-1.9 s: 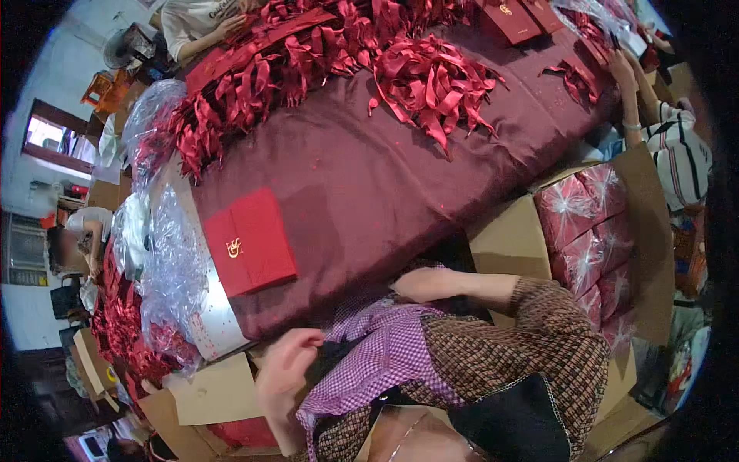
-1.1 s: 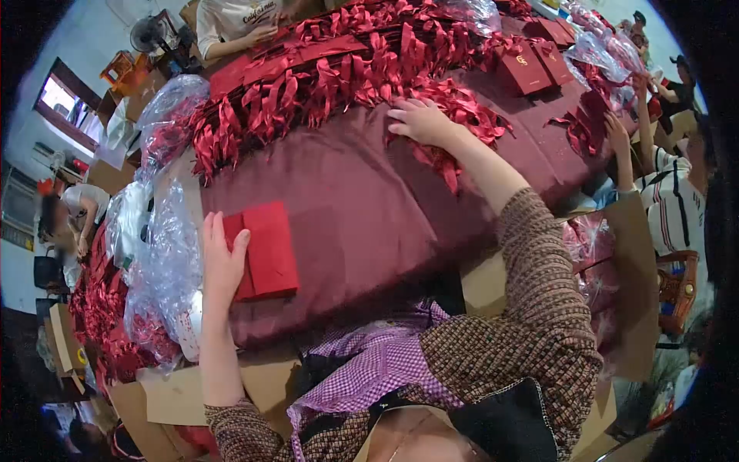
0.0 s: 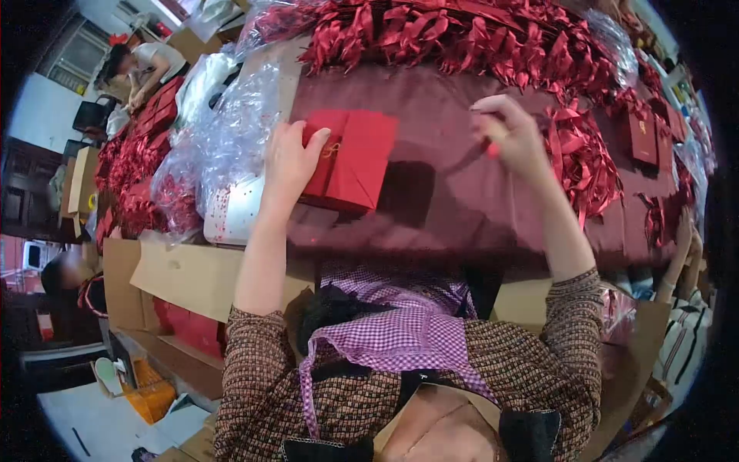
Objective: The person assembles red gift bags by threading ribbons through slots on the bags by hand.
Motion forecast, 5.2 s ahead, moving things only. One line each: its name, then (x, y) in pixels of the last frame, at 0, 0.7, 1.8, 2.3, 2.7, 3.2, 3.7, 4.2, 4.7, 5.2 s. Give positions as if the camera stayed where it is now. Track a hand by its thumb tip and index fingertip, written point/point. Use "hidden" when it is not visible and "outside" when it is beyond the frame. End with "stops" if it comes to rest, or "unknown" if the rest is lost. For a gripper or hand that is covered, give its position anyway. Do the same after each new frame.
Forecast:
red gift bag with gold logo: (345, 156) (422, 173) (441, 173) (446, 173) (447, 182) (445, 184) (445, 192) (443, 195) (445, 209) (458, 191)
red satin ribbon: (492, 148) (507, 162) (520, 174) (525, 177) (539, 185) (539, 183) (538, 187) (537, 188) (537, 188) (541, 178)
left hand: (322, 132)/(302, 126) (406, 190)/(373, 151) (410, 150)/(399, 134) (426, 144)/(419, 131) (426, 152)/(424, 136) (424, 157)/(422, 139) (423, 158)/(421, 145) (421, 161)/(421, 144) (425, 162)/(428, 149) (433, 154)/(439, 141)
right hand: (477, 119)/(474, 109) (460, 176)/(461, 177) (461, 183)/(463, 173) (461, 166)/(462, 161) (451, 149)/(458, 146) (448, 152)/(457, 149) (451, 159)/(454, 160) (447, 162)/(451, 160) (444, 164)/(449, 160) (460, 157)/(458, 154)

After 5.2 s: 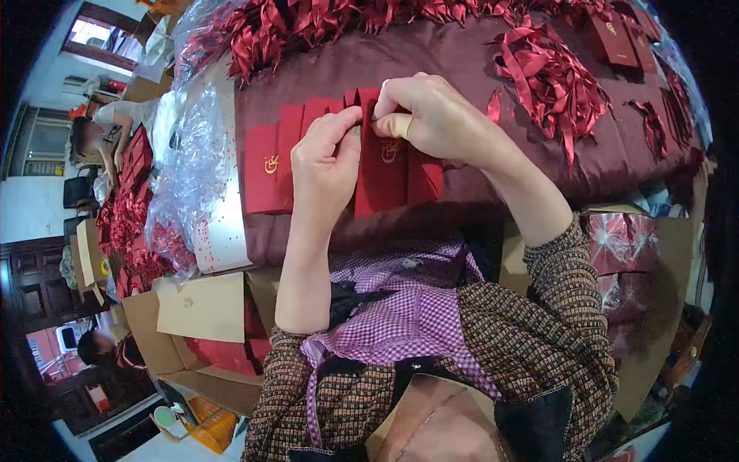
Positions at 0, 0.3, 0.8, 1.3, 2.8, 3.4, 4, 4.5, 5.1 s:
red gift bag with gold logo: (396, 158) (400, 151) (399, 165) (412, 155) (395, 138) (389, 136) (391, 124) (388, 137) (397, 115)
red satin ribbon: (492, 113) (413, 126) (417, 133) (407, 115) (395, 103) (394, 105) (390, 105) (392, 103) (397, 97)
left hand: (354, 129)/(357, 112) (352, 127)/(352, 116) (342, 124)/(350, 121) (366, 148)/(357, 140) (354, 160)/(357, 139) (361, 162)/(361, 140) (369, 167)/(374, 147) (360, 158)/(359, 140) (370, 157)/(372, 142)
right hand: (383, 121)/(383, 118) (395, 112)/(384, 91) (397, 110)/(394, 105) (401, 99)/(392, 90) (428, 155)/(428, 143) (388, 159)/(392, 152) (389, 159)/(394, 155) (396, 151)/(399, 138) (396, 163)/(399, 150)

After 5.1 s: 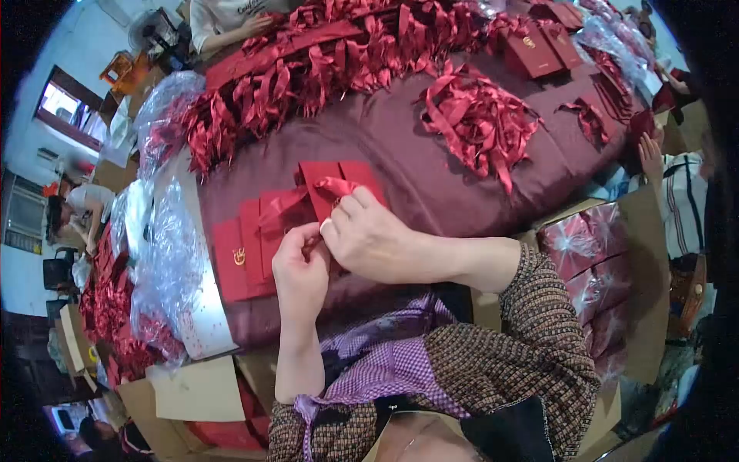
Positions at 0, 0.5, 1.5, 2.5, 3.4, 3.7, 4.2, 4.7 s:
red gift bag with gold logo: (337, 199) (343, 209) (350, 257) (344, 230) (333, 228) (330, 232) (337, 233) (338, 242)
red satin ribbon: (333, 185) (336, 181) (294, 235) (261, 197) hidden hidden hidden (283, 203)
red satin ribbon: hidden hidden hidden hidden (418, 159) (422, 181) (418, 143) (411, 188)
left hand: (321, 240)/(320, 227) (320, 239)/(321, 223) (236, 229)/(244, 220) (293, 224)/(285, 211) (288, 221)/(283, 209) (285, 224)/(280, 212) (297, 225)/(289, 210) (303, 230)/(294, 213)
right hand: (342, 243)/(343, 231) (346, 229)/(347, 225) (344, 237)/(347, 231) (386, 147)/(369, 132) (418, 156)/(407, 149) (426, 157)/(407, 151) (404, 183)/(400, 175) (327, 219)/(328, 213)

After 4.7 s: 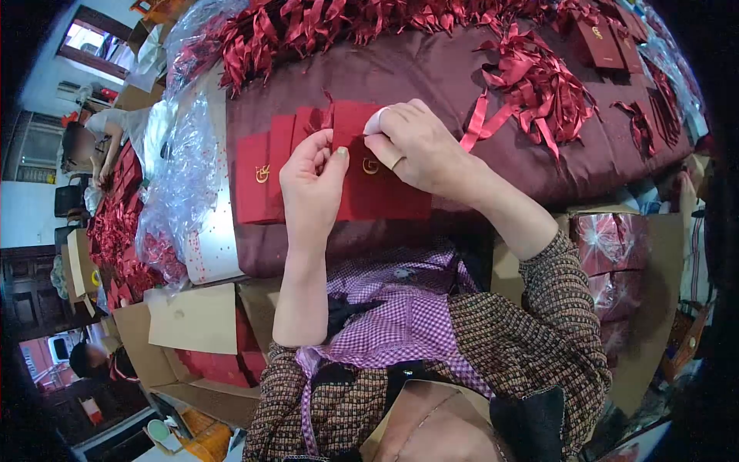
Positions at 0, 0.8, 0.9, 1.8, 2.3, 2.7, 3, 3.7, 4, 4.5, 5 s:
red gift bag with gold logo: (379, 171) (393, 186) (393, 181) (393, 178) (395, 166) (393, 162) (388, 155) (388, 153) (388, 154) (394, 149) (397, 142)
red satin ribbon: (324, 118) (331, 131) (332, 129) (333, 182) (317, 136) (316, 137) (310, 137) (312, 145) (316, 144) (323, 143) (327, 140)
red satin ribbon: (473, 127) (474, 128) (474, 122) (344, 130) (411, 137) (413, 132) (427, 122) (390, 122) (394, 120) stops
left hand: (343, 151)/(335, 131) (356, 165)/(352, 143) (350, 161)/(350, 141) (271, 139)/(277, 133) (351, 166)/(340, 166) (348, 160)/(341, 160) (341, 153)/(338, 156) (344, 176)/(343, 150) (349, 176)/(349, 152) (356, 175)/(355, 157) (364, 174)/(363, 159)
right hand: (373, 142)/(377, 135) (373, 147)/(380, 142) (381, 143)/(384, 137) (392, 130)/(384, 122) (403, 103)/(389, 82) (467, 133)/(468, 123) (507, 124)/(483, 115) (406, 170)/(396, 155) (402, 176)/(404, 165) (378, 173)/(383, 164) (380, 171)/(384, 165)

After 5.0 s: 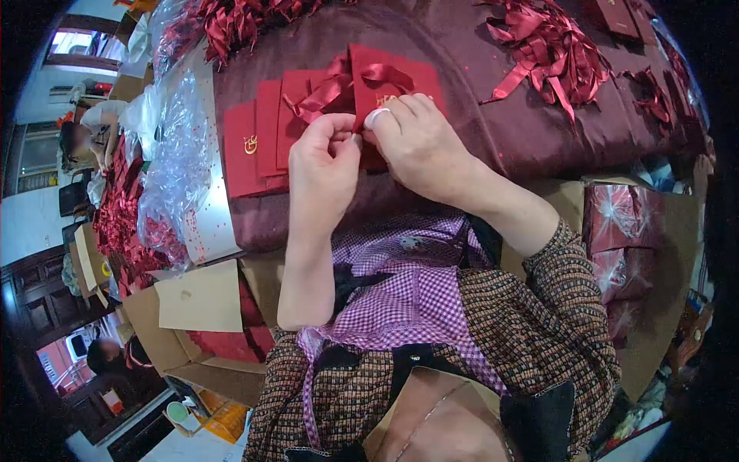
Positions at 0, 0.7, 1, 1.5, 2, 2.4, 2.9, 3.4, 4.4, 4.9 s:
red gift bag with gold logo: (393, 99) (381, 92) (381, 92) (385, 92) (376, 111) (355, 168) (346, 199) (347, 217) (399, 72) (397, 69)
red satin ribbon: (314, 102) (304, 92) (307, 92) (314, 105) (303, 112) (291, 119) (276, 137) (284, 157) (325, 76) (332, 79)
red satin ribbon: (390, 75) (383, 57) (385, 59) (366, 70) (365, 86) hidden hidden hidden (367, 34) (378, 28)
left hand: (357, 136)/(356, 120) (343, 125)/(340, 109) (348, 129)/(344, 113) (358, 133)/(359, 121) (345, 149)/(343, 141) (319, 166)/(322, 158) (301, 183)/(302, 178) (315, 208)/(317, 203) (312, 337)/(318, 334) (307, 312)/(314, 307)
right hand: (375, 132)/(378, 125) (381, 126)/(384, 113) (376, 129)/(382, 120) (384, 136)/(388, 127) (373, 159)/(376, 143) (335, 164)/(311, 134) (327, 179)/(326, 171) (329, 204)/(328, 194) (429, 38)/(421, 15) (459, 119)/(430, 82)

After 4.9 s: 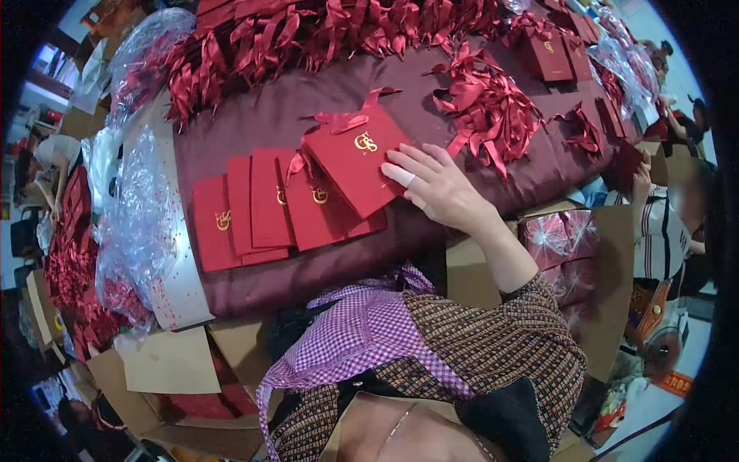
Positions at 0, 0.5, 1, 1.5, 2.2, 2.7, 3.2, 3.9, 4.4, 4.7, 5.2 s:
red gift bag with gold logo: (360, 158) (415, 25) (389, 84) (418, 30) (386, 94) stops
red gift bag with gold logo: (327, 208) (327, 208) (327, 208) (327, 208) (327, 208) (327, 208) (336, 198) (336, 223) (336, 231) (339, 235) (346, 249)
red satin ribbon: (346, 119) (365, 86) (381, 61) (380, 63) (378, 66) stops
red satin ribbon: hidden hidden hidden hidden hidden (490, 157) (435, 147) (418, 153) (420, 161) (423, 163) (421, 156)
left hand: (282, 367)/(286, 362) (279, 368)/(284, 362) (277, 362)/(282, 355) (277, 364)/(282, 356) (306, 259)/(300, 251) (293, 198)/(279, 191) (293, 182)/(285, 176) (294, 201)/(288, 184) (297, 212)/(288, 191) (297, 219)/(289, 198) (298, 220)/(294, 198)
right hand: (410, 194)/(387, 167) (460, 63)/(449, 38) (417, 113)/(403, 95) (451, 32)/(449, 25) (425, 113)/(413, 99) (436, 163)/(438, 155) (359, 192)/(361, 186) (324, 194)/(327, 187) (318, 200)/(326, 193) (321, 200)/(326, 192) (327, 206)/(332, 199)

